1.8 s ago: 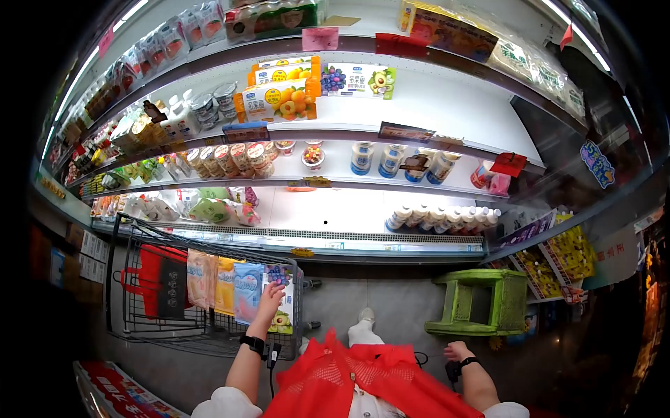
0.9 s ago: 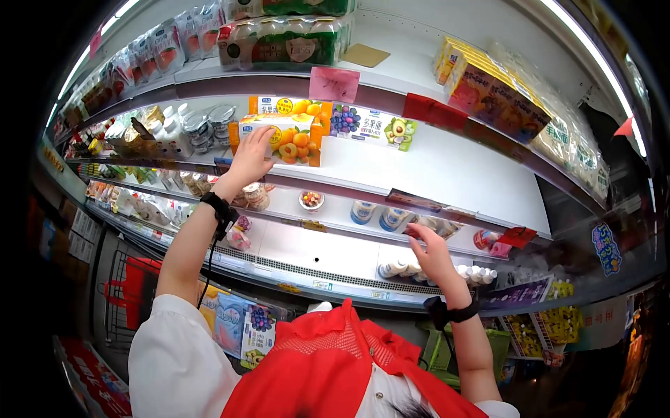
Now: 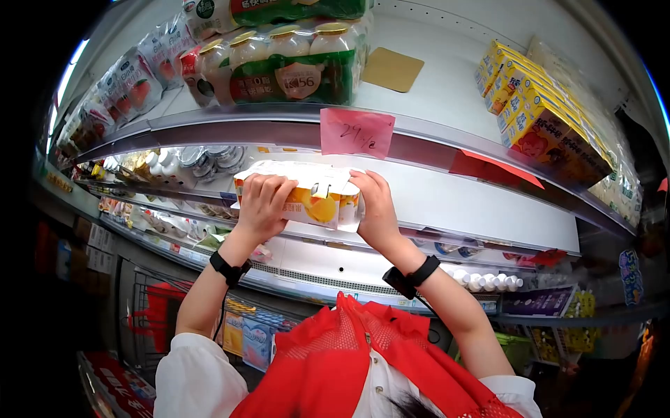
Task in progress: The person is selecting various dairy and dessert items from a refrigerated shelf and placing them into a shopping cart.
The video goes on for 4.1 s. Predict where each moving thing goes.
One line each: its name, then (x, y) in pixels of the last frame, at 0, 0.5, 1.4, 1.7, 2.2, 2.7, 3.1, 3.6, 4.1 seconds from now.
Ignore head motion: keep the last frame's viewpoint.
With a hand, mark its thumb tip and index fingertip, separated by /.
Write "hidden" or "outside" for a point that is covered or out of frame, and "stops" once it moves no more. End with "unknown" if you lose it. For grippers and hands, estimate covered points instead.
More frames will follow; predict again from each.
orange peach yogurt multipack: (300, 194) (437, 299) (370, 384) (316, 397) (231, 378) (257, 372) (263, 379) (274, 379) (274, 379)
left hand: (281, 203)/(295, 180) (421, 385)/(392, 357) outside outside outside (188, 379)/(184, 370) (241, 372)/(240, 370) (253, 382)/(254, 377) (227, 362)/(230, 357)
right hand: (350, 206)/(354, 177) (441, 349)/(434, 340) (379, 403)/(372, 388) (312, 415)/(317, 397) (234, 389)/(233, 379) (262, 382)/(261, 371) (273, 390)/(276, 379) (266, 400)/(271, 395) (295, 417)/(301, 413)

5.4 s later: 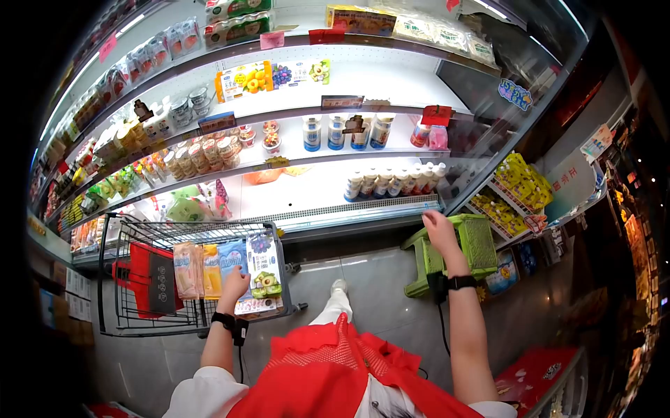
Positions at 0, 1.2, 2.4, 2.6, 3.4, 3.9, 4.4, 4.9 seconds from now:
blueberry and avocado yogurt multipack: (301, 73) hidden (300, 93) (290, 141) (297, 293) (261, 281) (237, 305) (250, 299)
left hand: (248, 272)/(239, 264) (294, 77)/(292, 77) (290, 110)/(291, 92) (283, 157)/(284, 136) (304, 298)/(299, 276) (209, 287)/(202, 275) (222, 296)/(229, 305) (235, 292)/(232, 295)
right hand: (425, 215)/(425, 210) (409, 95)/(407, 92) (395, 107)/(400, 83) (354, 143)/(352, 106) (312, 294)/(308, 276) (271, 285)/(279, 263) (244, 306)/(239, 293) (259, 302)/(256, 283)

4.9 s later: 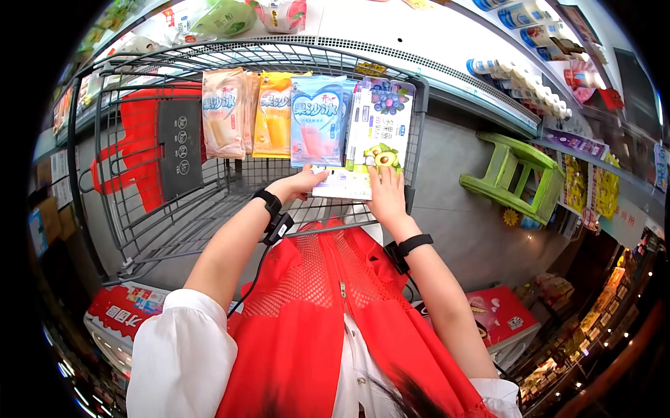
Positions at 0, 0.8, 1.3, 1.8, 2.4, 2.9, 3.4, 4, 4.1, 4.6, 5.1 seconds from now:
orange peach yogurt multipack: hidden hidden hidden hidden hidden hidden hidden hidden hidden (534, 222) (336, 172)
left hand: (329, 171)/(309, 164) (305, 167)/(303, 160) (361, 159)/(370, 154) (380, 126)/(383, 119) outside (370, 49)/(366, 41) (381, 134)/(377, 125) (335, 226)/(330, 211) (317, 254)/(314, 240) (472, 345)/(438, 280) (324, 190)/(330, 174)
right hand: (369, 195)/(372, 167) (445, 209)/(468, 189) (471, 282)/(471, 281) (506, 235)/(505, 234) (591, 78)/(589, 64) unknown

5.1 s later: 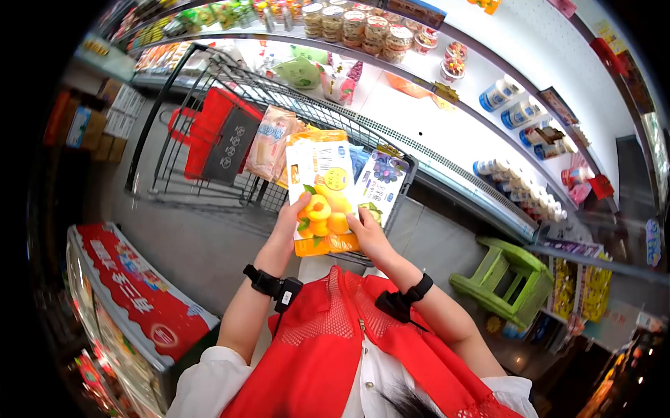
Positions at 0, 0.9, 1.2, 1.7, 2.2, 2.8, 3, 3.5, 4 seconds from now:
orange peach yogurt multipack: (321, 191) (341, 176) (342, 174) (344, 175) stops
orange peach yogurt multipack: (484, 4) (484, 4) (484, 4) (484, 4) (484, 4) (484, 4) (484, 4) outside outside
left hand: (307, 191)/(316, 190) (332, 176)/(329, 152) (336, 191)/(351, 162) (343, 183)/(346, 155) (361, 227)/(353, 197) (453, 68)/(449, 37) (456, 3)/outside outside outside
right hand: (346, 215)/(352, 206) (362, 212)/(360, 210) (359, 212)/(357, 210) (450, 250)/(446, 244) (509, 307)/(508, 304) (561, 116)/(559, 109) (533, 26)/(535, 20) outside outside

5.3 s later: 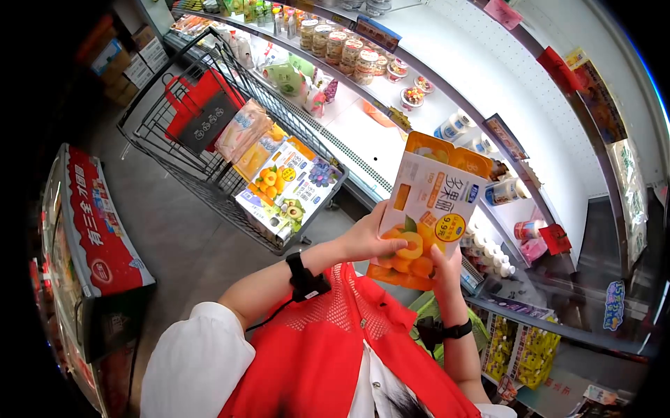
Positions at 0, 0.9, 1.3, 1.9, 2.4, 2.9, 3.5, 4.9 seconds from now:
orange peach yogurt multipack: (429, 212) (224, 192) (310, 187) (309, 190) (314, 188) (288, 149) stops
metal shopping cart with red child seat: (236, 144) (236, 144) (236, 144) (236, 144) (236, 144) (236, 144) (238, 138) (229, 127)
left hand: (404, 244)/(401, 202) (212, 191)/(220, 188) (295, 180)/(300, 176) (295, 181)/(299, 177) (300, 185)/(302, 178) (271, 226)/(279, 201) (195, 199)/(212, 187) (178, 168)/(186, 170)
right hand: (434, 243)/(440, 222) (260, 230)/(260, 228) (354, 286)/(347, 282) (363, 246)/(356, 244) (346, 246)/(339, 244) (300, 221)/(316, 203) (296, 239)/(318, 240) (276, 212)/(301, 205)

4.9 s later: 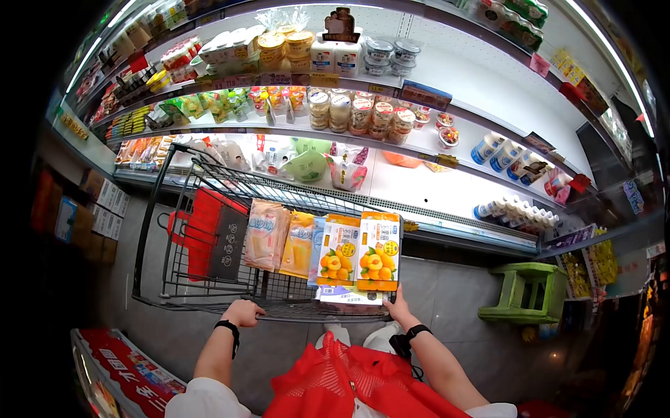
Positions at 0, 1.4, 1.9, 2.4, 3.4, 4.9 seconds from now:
plastic-wrapped pack of blue and white yogurt cups: (390, 56) (398, 61) (427, 59) (431, 132) (347, 287) (251, 278)
metal shopping cart with red child seat: (267, 242) (249, 263) stops
left hand: (251, 316)/(259, 312) (345, 261)/(339, 252) (365, 206)/(363, 197) (424, 148)/(413, 146) (302, 290)/(304, 281) (201, 260)/(206, 256)
right hand: (381, 298)/(398, 278) (410, 66)/(401, 42) (439, 53)/(439, 51) (457, 124)/(445, 126) (359, 288)/(354, 285) (241, 281)/(259, 281)

